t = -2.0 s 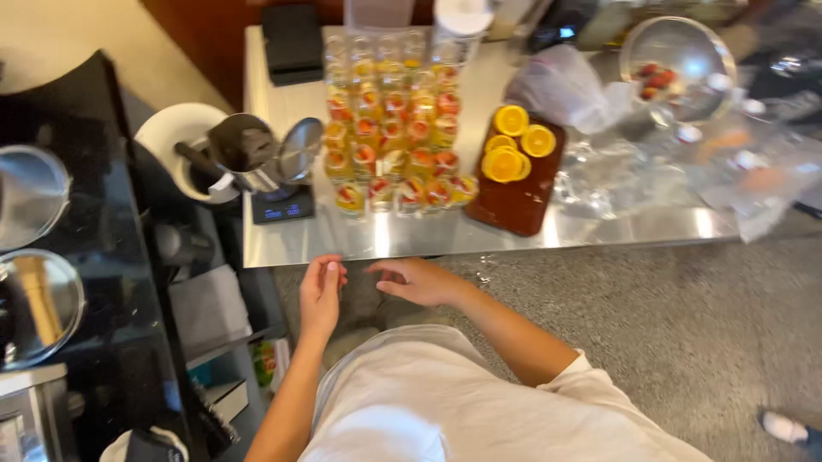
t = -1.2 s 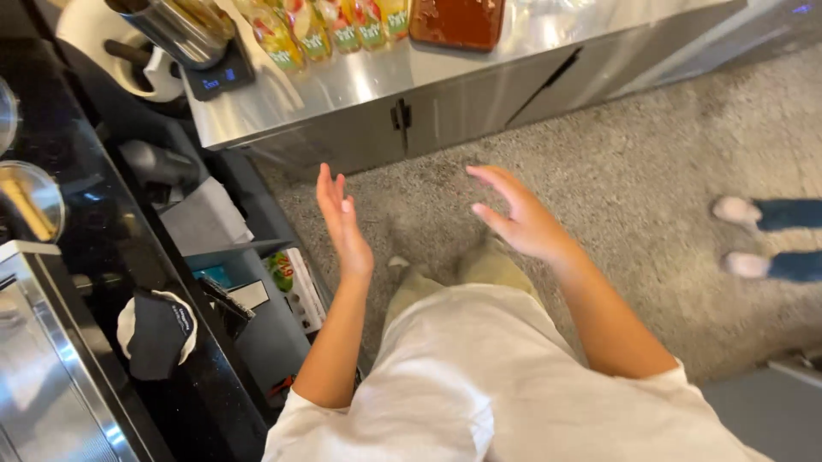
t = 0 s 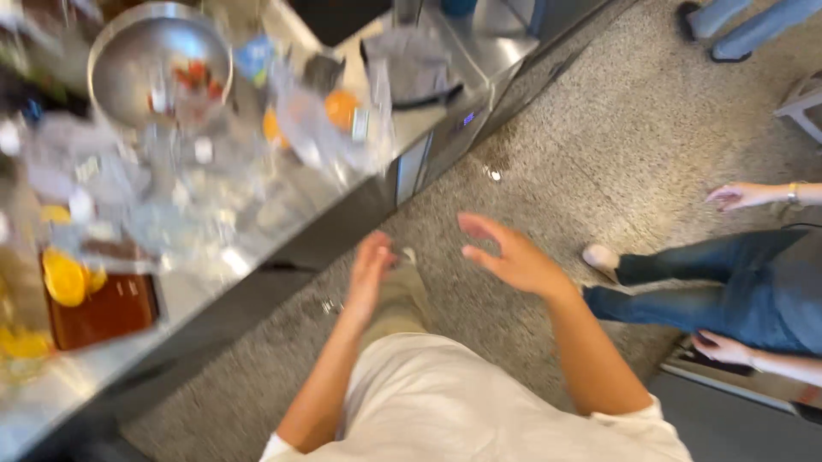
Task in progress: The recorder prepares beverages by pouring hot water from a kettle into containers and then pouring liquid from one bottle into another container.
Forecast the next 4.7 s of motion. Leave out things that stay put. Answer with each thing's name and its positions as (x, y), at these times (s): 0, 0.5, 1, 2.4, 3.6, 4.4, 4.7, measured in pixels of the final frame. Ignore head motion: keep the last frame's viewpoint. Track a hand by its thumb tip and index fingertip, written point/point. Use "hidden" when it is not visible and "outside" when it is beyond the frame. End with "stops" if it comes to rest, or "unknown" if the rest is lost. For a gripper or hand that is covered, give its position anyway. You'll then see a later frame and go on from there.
left hand: (381, 250)/(382, 235) (532, 23)/(535, 17) outside outside outside outside outside
right hand: (467, 256)/(462, 217) (695, 121)/(754, 104) outside outside outside outside outside

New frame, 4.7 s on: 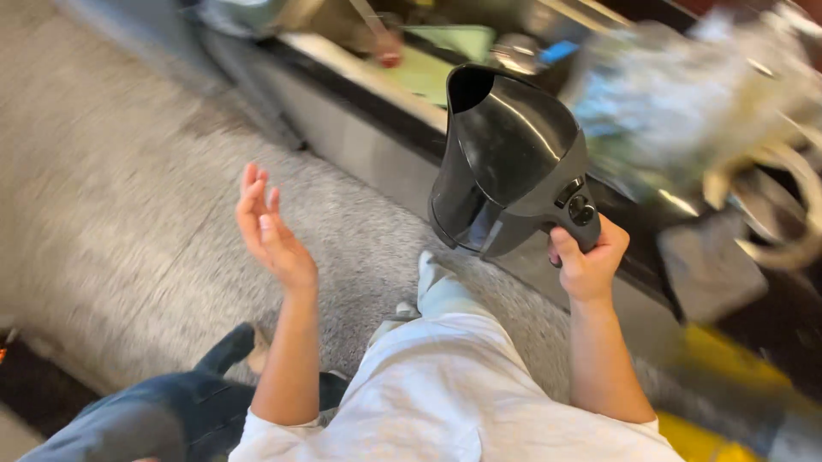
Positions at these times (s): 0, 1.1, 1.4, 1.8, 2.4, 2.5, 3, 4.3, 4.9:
black electric kettle: (509, 160) outside outside outside outside outside outside outside outside
left hand: (270, 212)/(262, 182) outside outside outside outside outside outside outside outside
right hand: (562, 231)/(564, 234) outside/(19, 14) outside outside outside outside outside outside outside

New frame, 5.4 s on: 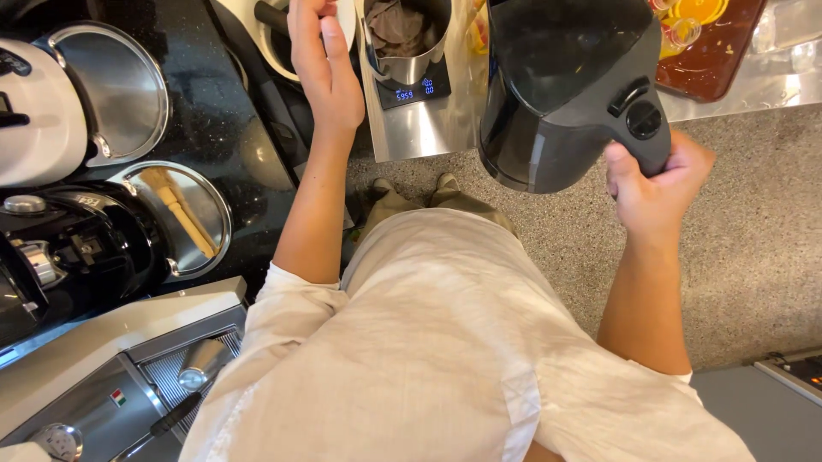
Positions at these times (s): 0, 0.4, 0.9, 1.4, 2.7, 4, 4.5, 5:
black electric kettle: (569, 87) (536, 77) (537, 98) (546, 85) (543, 80) (543, 76) stops
left hand: (335, 23)/outside (313, 21)/outside (302, 41)/(310, 17) (289, 56)/(296, 29) (291, 50)/(292, 15) (293, 51)/(281, 13) (287, 59)/(255, 13) (294, 56)/(259, 13)
right hand: (614, 142)/(619, 156) (589, 114)/(601, 124) (573, 97)/(588, 75) (561, 82)/(585, 64) (550, 67)/(590, 55) (540, 59)/(581, 40) (537, 56)/(579, 26) (541, 53)/(590, 35)

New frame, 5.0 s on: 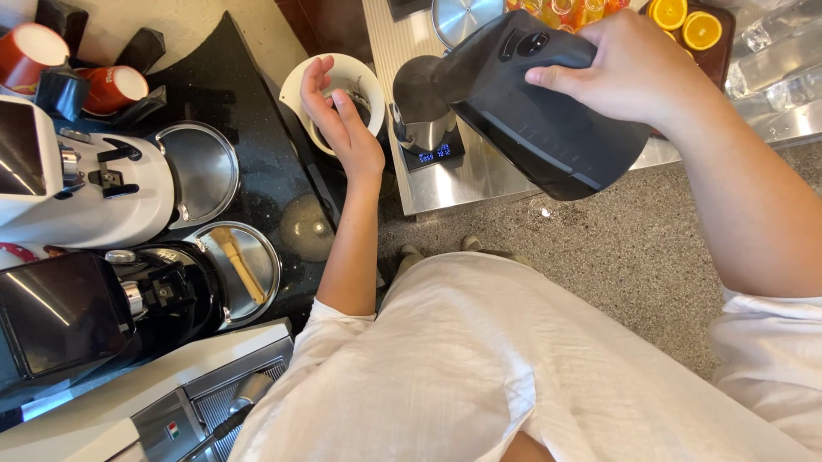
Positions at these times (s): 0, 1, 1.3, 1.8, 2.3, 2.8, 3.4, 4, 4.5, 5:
black electric kettle: (542, 103) (535, 105) (533, 104) (534, 105) (537, 110) (684, 158) outside outside outside outside
left hand: (340, 90)/(317, 61) (346, 86)/(330, 54) (341, 86)/(328, 55) (344, 87)/(334, 56) (369, 90)/(364, 59) (462, 124)/(477, 81) outside outside outside outside
right hand: (538, 85)/(581, 72) (532, 86)/(557, 64) (529, 86)/(559, 61) (537, 84)/(571, 77) (574, 115)/(590, 128) (723, 234)/(695, 244) outside outside outside outside

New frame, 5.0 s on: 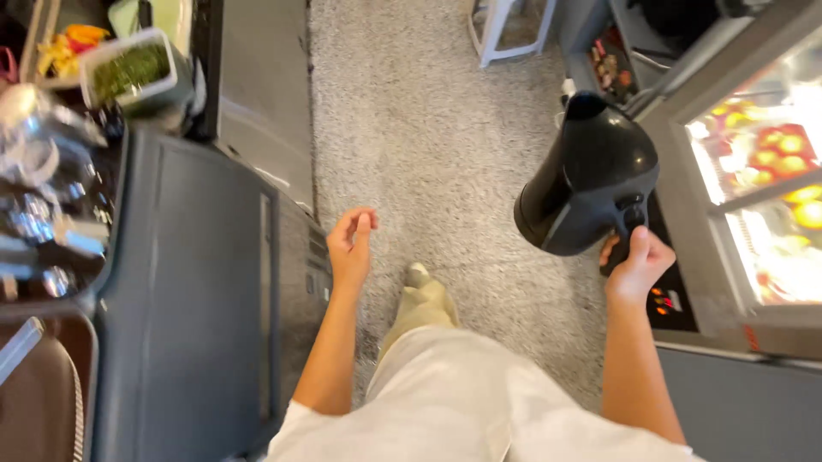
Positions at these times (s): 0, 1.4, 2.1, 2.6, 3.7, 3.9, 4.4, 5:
black electric kettle: (588, 176) outside outside outside outside outside hidden hidden
left hand: (366, 220)/(371, 218) outside outside outside outside outside outside outside
right hand: (641, 226)/(614, 248) outside outside outside outside outside outside outside

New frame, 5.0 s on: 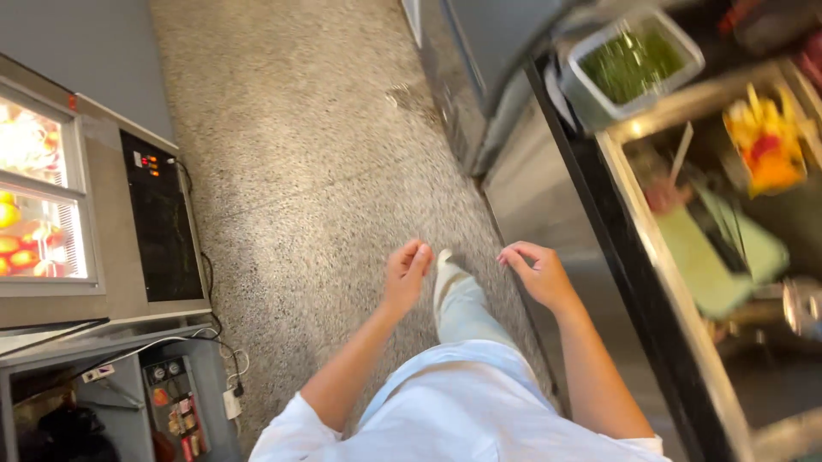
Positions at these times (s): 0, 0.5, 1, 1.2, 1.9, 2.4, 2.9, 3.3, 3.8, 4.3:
left hand: (424, 249)/(427, 263) (304, 110)/(313, 119) outside outside outside outside outside outside outside outside
right hand: (506, 253)/(501, 260) (362, 84)/(360, 94) outside outside outside outside outside outside outside outside

